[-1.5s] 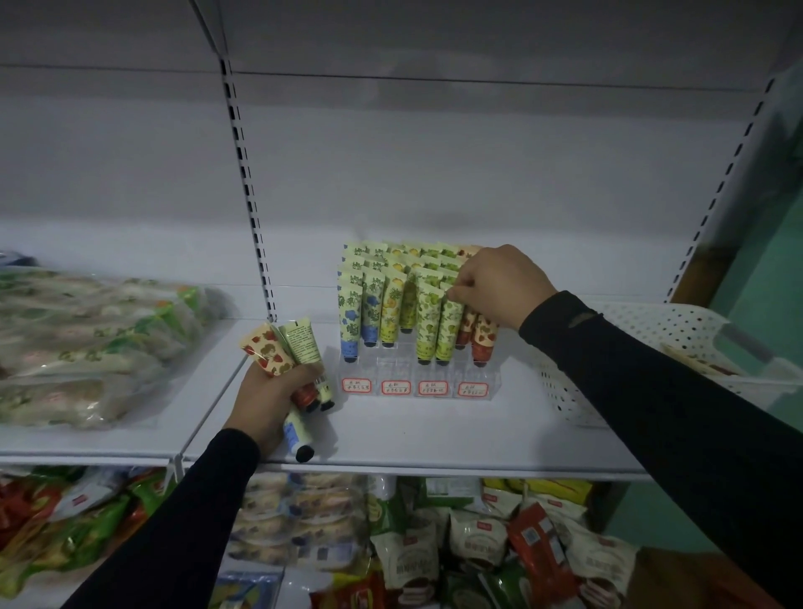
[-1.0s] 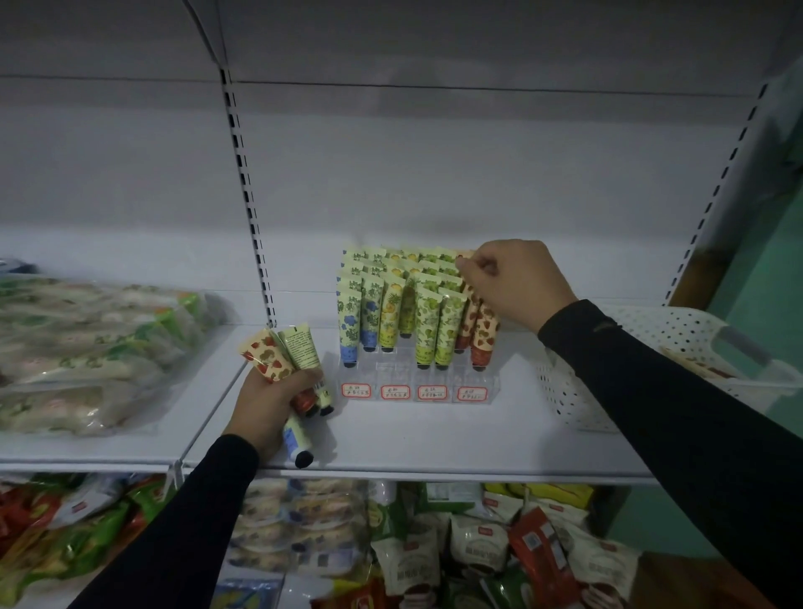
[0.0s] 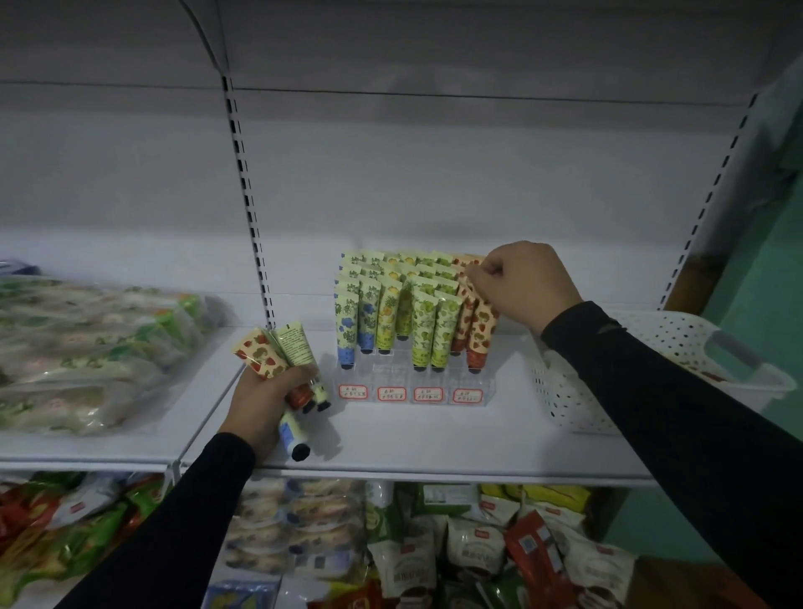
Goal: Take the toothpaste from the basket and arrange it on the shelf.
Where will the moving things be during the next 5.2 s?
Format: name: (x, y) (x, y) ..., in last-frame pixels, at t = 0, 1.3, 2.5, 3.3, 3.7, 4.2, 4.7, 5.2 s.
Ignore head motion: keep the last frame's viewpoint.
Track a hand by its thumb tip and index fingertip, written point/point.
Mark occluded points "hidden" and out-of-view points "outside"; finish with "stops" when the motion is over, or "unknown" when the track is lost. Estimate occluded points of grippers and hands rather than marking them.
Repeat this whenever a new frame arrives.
green patterned tube: (300, 354) (403, 323) (442, 344) stops
yellow patterned tube: hidden (352, 328) (290, 356) stops
red and cream patterned tube: (271, 365) (340, 353) (280, 376) stops
blue and green patterned tube: (291, 428) (335, 432) (298, 450) stops
left hand: (312, 370)/(310, 360) (388, 372)/(383, 357) (318, 385)/(307, 376) (320, 384)/(309, 374) stops
right hand: (470, 263)/(492, 289) (417, 299)/(411, 297) (450, 305)/(449, 313) (447, 306)/(467, 329) (450, 306)/(468, 331) (455, 307)/(470, 330) (445, 305)/(472, 335) (458, 309)/(469, 331)

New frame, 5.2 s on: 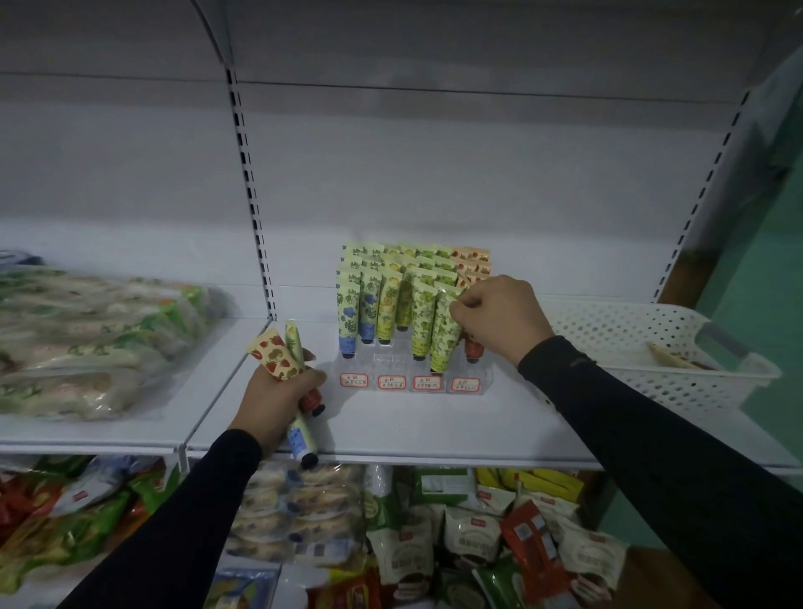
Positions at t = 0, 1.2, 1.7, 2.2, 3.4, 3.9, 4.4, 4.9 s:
yellow patterned tube: (295, 344) (295, 343) (295, 344) (296, 344) (385, 327) (409, 297) (389, 309) (386, 318)
red and cream patterned tube: (284, 365) (284, 366) (283, 366) (282, 364) (316, 355) (300, 360) stops
left hand: (322, 372)/(316, 364) (323, 373)/(316, 362) (322, 374)/(316, 363) (321, 373)/(316, 360) (356, 351)/(356, 358) (328, 355)/(318, 365) (320, 365)/(314, 371) (318, 367)/(315, 373)
right hand: (456, 299)/(467, 320) (438, 298)/(466, 320) (431, 296)/(478, 321) (442, 271)/(468, 308) (407, 294)/(401, 311) (416, 257)/(418, 272) (398, 271)/(408, 295) (393, 279)/(407, 298)

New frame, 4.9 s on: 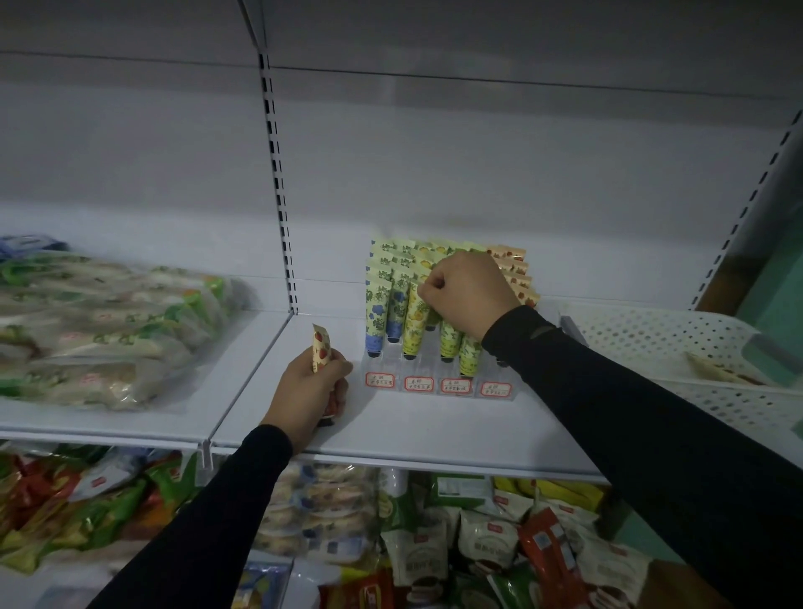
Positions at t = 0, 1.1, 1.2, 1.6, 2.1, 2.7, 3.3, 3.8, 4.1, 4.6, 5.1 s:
red and cream patterned tube: (321, 359) (324, 360) (324, 360) (322, 360) (323, 359) (344, 355) (459, 334) (508, 320) (491, 317) stops
left hand: (345, 365)/(341, 372) (348, 366)/(345, 371) (349, 366)/(344, 372) (346, 367)/(344, 372) (344, 366)/(344, 371) (371, 354)/(377, 345) (472, 373)/(470, 377) (474, 431)/(450, 414) (475, 437)/(448, 414) stops
right hand: (425, 277)/(438, 297) (420, 282)/(439, 293) (420, 282)/(438, 294) (421, 281)/(439, 294) (415, 272)/(441, 293) (401, 285)/(414, 308) (490, 298)/(483, 303) (546, 284)/(547, 300) (518, 287)/(520, 306) (507, 293)/(510, 314) (521, 294)/(535, 322)

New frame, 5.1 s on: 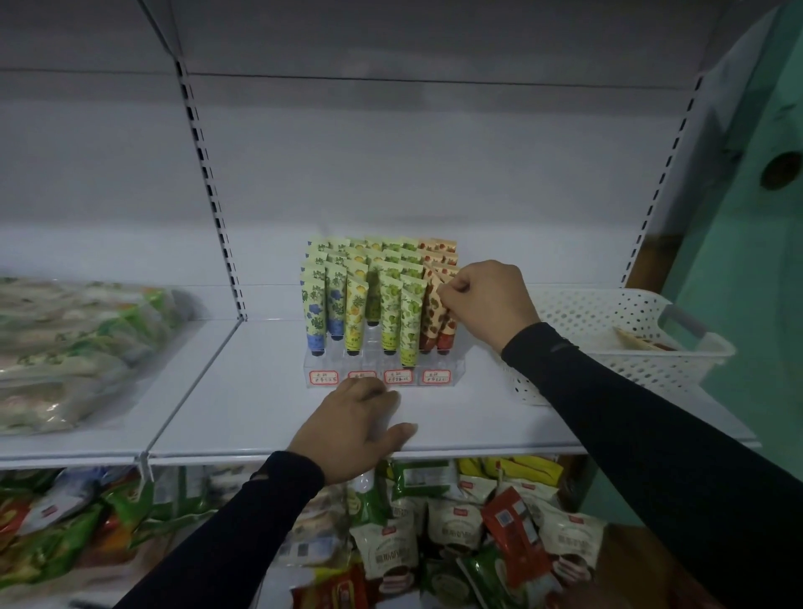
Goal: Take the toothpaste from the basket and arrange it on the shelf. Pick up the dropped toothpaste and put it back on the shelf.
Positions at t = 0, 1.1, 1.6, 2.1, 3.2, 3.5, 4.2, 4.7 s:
left hand: (412, 423)/(393, 408) (412, 423)/(394, 406) (411, 424)/(391, 410) (410, 424)/(394, 406) (356, 509)/(345, 483) outside outside outside
right hand: (448, 283)/(464, 309) (435, 277)/(452, 296) (433, 278)/(452, 296) (434, 275)/(451, 297) (425, 488)/(425, 459) outside/(384, 595) outside outside

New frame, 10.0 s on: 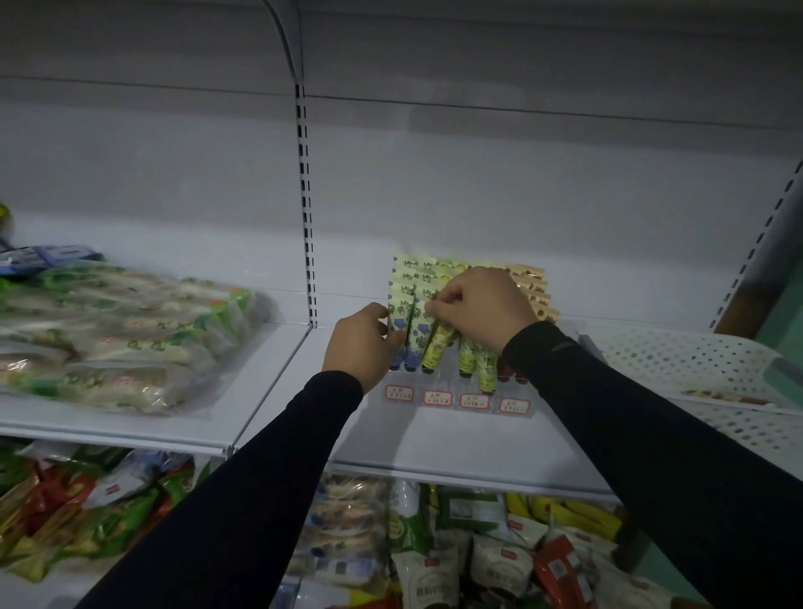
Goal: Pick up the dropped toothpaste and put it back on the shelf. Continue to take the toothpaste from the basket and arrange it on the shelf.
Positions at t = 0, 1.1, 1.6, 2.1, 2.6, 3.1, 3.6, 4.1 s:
red and cream patterned tube: hidden hidden hidden hidden (723, 390) (712, 388) (719, 363) (746, 276)
bunch of green and yellow tubes: hidden hidden hidden hidden (632, 397) (678, 400) (683, 388) (688, 310)
left hand: (400, 322)/(387, 310) (397, 325)/(389, 330) (398, 303)/(379, 285) (632, 323)/(597, 294) (688, 412)/(680, 377) (679, 417)/(681, 397) (682, 413)/(687, 386) (711, 293)/(693, 271)
right hand: (427, 299)/(440, 315) (418, 291)/(448, 318) (461, 278)/(463, 279) (701, 342)/(693, 321) (711, 398)/(693, 368) (719, 404)/(678, 384) (727, 341)/(720, 341) (778, 284)/(776, 275)

